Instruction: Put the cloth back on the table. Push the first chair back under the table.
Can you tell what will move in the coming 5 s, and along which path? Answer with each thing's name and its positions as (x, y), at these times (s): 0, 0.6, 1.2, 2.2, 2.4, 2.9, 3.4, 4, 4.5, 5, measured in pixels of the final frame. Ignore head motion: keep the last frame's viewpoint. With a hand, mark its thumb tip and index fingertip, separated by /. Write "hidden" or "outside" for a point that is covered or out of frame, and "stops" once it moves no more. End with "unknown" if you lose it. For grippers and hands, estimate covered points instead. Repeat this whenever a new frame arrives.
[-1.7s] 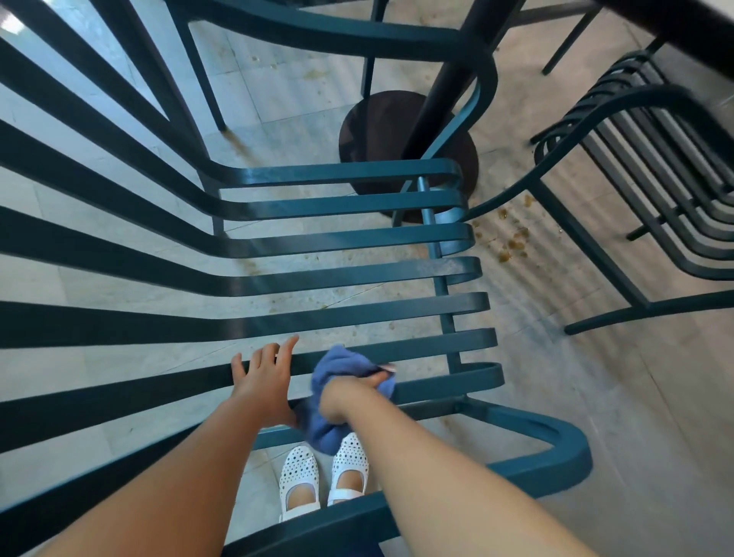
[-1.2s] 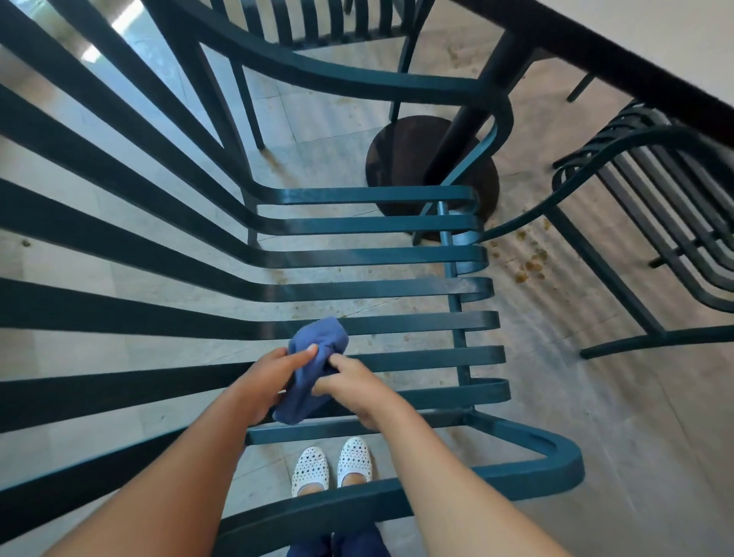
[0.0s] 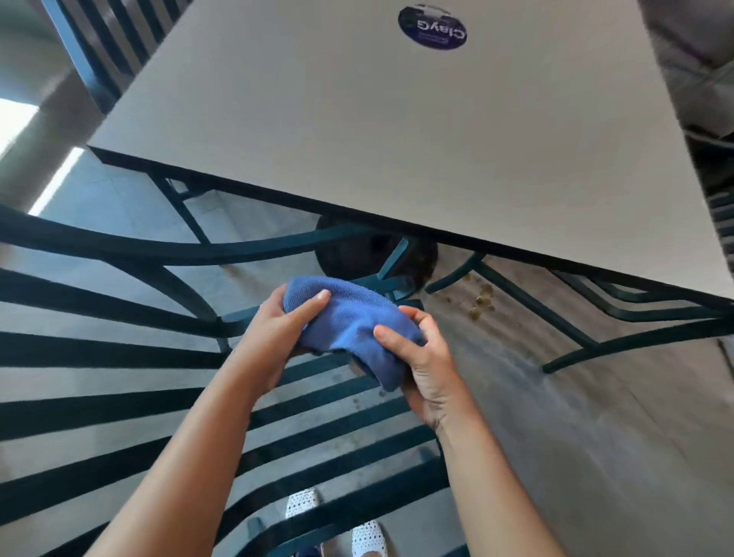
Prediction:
blue cloth: (350, 324) (410, 175) (410, 169) (414, 175) stops
teal slatted armchair: (304, 402) (304, 402) (304, 402) (304, 402) (304, 402) (304, 402) (267, 401) (280, 393) (256, 406) (269, 450)
left hand: (325, 293)/(326, 289) (366, 164)/(355, 122) (396, 193)/(396, 151) (227, 428)/(233, 397) (201, 460)/(212, 430) (81, 530)/(119, 485) outside outside outside outside
right hand: (372, 335)/(388, 312) (438, 169)/(481, 150) (422, 194)/(436, 153) (278, 428)/(281, 390) (235, 452)/(245, 411) (119, 512)/(158, 461) outside outside outside outside

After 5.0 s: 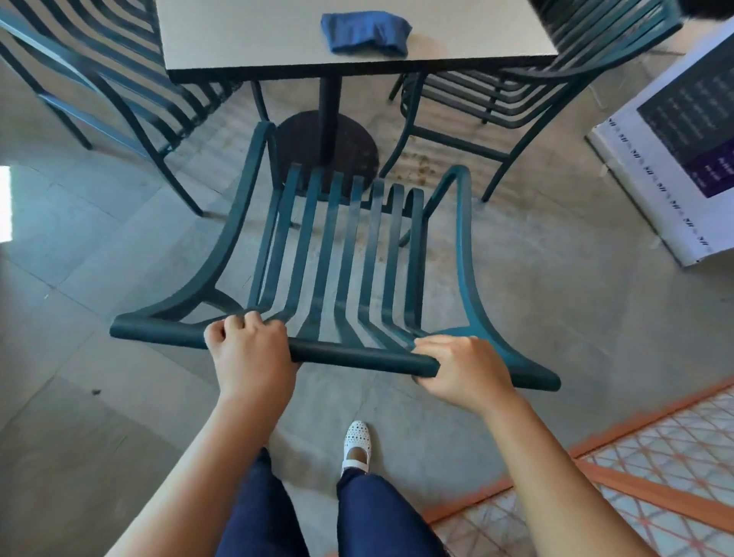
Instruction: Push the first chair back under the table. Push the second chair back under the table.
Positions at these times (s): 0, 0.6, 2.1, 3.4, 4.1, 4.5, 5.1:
teal slatted armchair: (338, 276) (367, 277) (386, 215) (372, 167) (368, 158) (370, 155) (611, 1)
left hand: (298, 343)/(276, 330) (394, 353)/(356, 330) (434, 259)/(393, 249) (397, 194)/(378, 192) (407, 181)/(377, 164) (495, 159)/(450, 152) (578, 115)/(537, 122)
right hand: (413, 369)/(416, 363) (466, 346)/(460, 321) (495, 206)/(504, 235) (468, 150)/(469, 175) (468, 132)/(469, 159) (473, 136)/(475, 158) (554, 137)/(543, 137)

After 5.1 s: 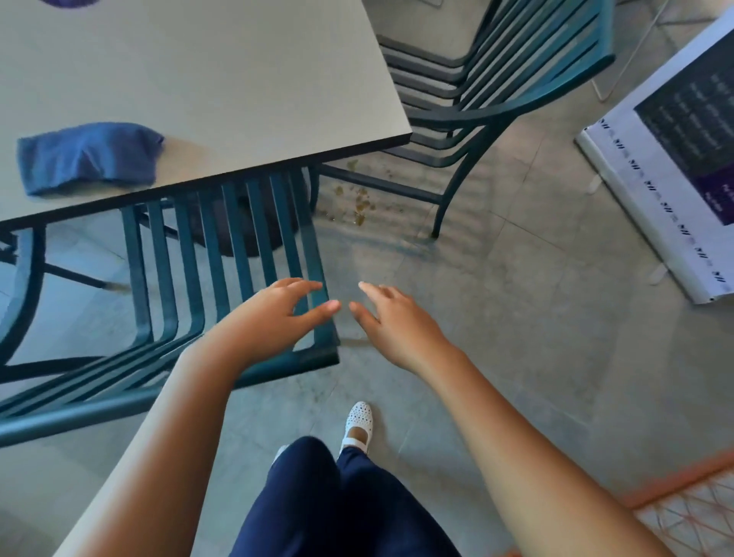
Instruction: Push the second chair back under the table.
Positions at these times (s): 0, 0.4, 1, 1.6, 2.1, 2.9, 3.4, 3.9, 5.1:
teal slatted armchair: (459, 98) (459, 98) (459, 98) (459, 98) (459, 98) (434, 76) (447, 62) (455, 53) (446, 55)
left hand: (347, 304)/(331, 276) (420, 219)/(403, 210) (504, 92)/(478, 83) (535, 50)/(490, 64) outside/(521, 35) outside/(536, 33) outside/(569, 24) outside/(597, 15) outside
right hand: (355, 300)/(364, 278) (438, 217)/(436, 205) (502, 65)/(493, 59) (542, 24)/(522, 13) outside outside outside outside outside

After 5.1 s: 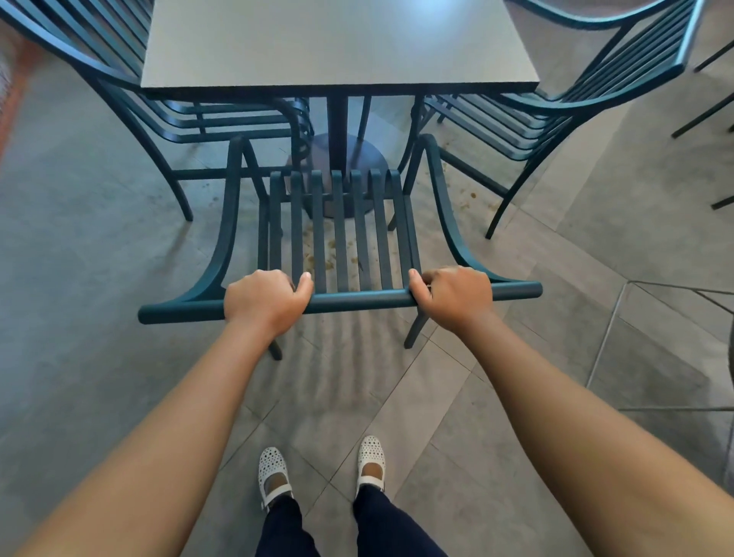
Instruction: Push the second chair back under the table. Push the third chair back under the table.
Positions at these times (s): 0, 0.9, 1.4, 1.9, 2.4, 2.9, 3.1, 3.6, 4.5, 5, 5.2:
teal slatted armchair: (341, 247) (340, 227) (339, 226) (337, 230) (333, 234) (336, 240) (332, 241) (325, 261) (318, 262) stops
left hand: (307, 270)/(286, 310) (316, 231)/(304, 267) (316, 230)/(307, 263) (316, 230)/(308, 263) (314, 236)/(308, 265) (309, 259)/(303, 282) (306, 247)/(300, 270) (388, 234)/(372, 241) (553, 181)/(521, 174) (619, 115)/(592, 107) (651, 70)/(623, 63)
right hand: (411, 270)/(430, 295) (419, 224)/(432, 251) (419, 221)/(431, 247) (420, 222)/(431, 246) (417, 224)/(431, 251) (423, 232)/(433, 263) (418, 224)/(432, 255) (419, 223)/(424, 243) (562, 179)/(559, 150) (635, 88)/(623, 82) (657, 40)/(646, 40)

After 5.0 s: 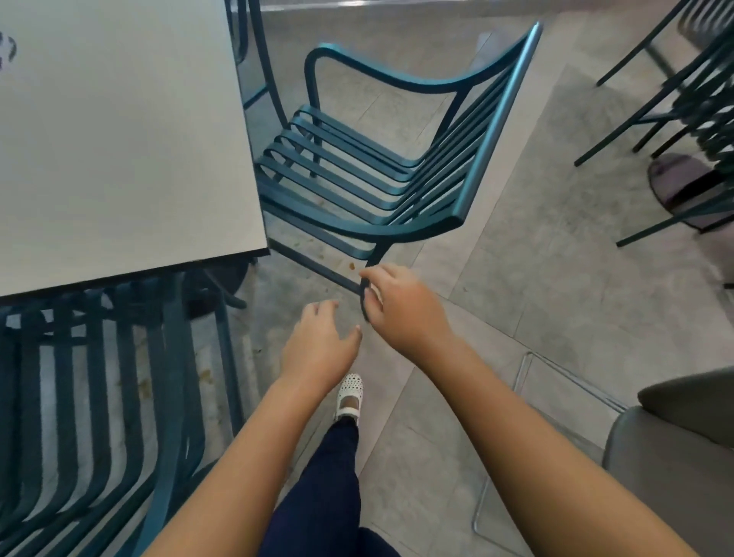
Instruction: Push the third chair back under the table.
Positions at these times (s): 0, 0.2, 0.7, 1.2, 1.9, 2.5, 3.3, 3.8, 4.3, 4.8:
teal slatted armchair: (373, 184) (373, 184) (373, 184) (378, 176) (377, 188) (386, 199) (376, 195) (365, 182) (366, 184) (341, 178)
left hand: (358, 319)/(335, 293) (402, 244)/(374, 223) (463, 169)/(434, 179) (510, 128)/(469, 161) (503, 161)/(456, 161) (536, 148)/(487, 160) (524, 132)/(505, 151) (522, 116)/(511, 133) (524, 104)/(518, 121) (488, 90)/(488, 107)
right hand: (368, 286)/(361, 267) (399, 204)/(392, 196) (453, 130)/(445, 132) (490, 94)/(484, 110) (509, 108)/(475, 106) (515, 80)/(502, 87) (499, 66)/(481, 75) (493, 50)/(477, 59) (488, 44)/(478, 45) (464, 34)/(444, 38)

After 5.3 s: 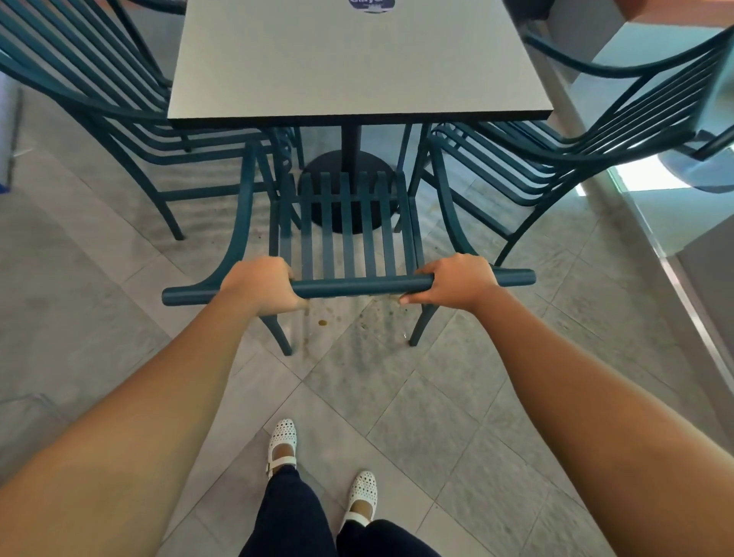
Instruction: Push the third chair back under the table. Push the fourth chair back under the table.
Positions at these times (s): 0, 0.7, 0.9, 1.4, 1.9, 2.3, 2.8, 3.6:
teal slatted armchair: (347, 241) (350, 223) (345, 225) (344, 234) (323, 262) stops
left hand: (305, 297)/(291, 293) (311, 249)/(302, 243) (311, 250)/(305, 242) (373, 247)/(343, 238) (469, 243)/(435, 235) (564, 192)/(529, 179) (652, 140)/(610, 123) (733, 80)/(672, 95)
right hand: (396, 295)/(415, 275) (399, 247)/(410, 229) (401, 246)/(411, 225) (405, 234)/(413, 233) (457, 206)/(452, 199) (541, 179)/(537, 160) (636, 118)/(636, 94) (686, 59)/(675, 56)

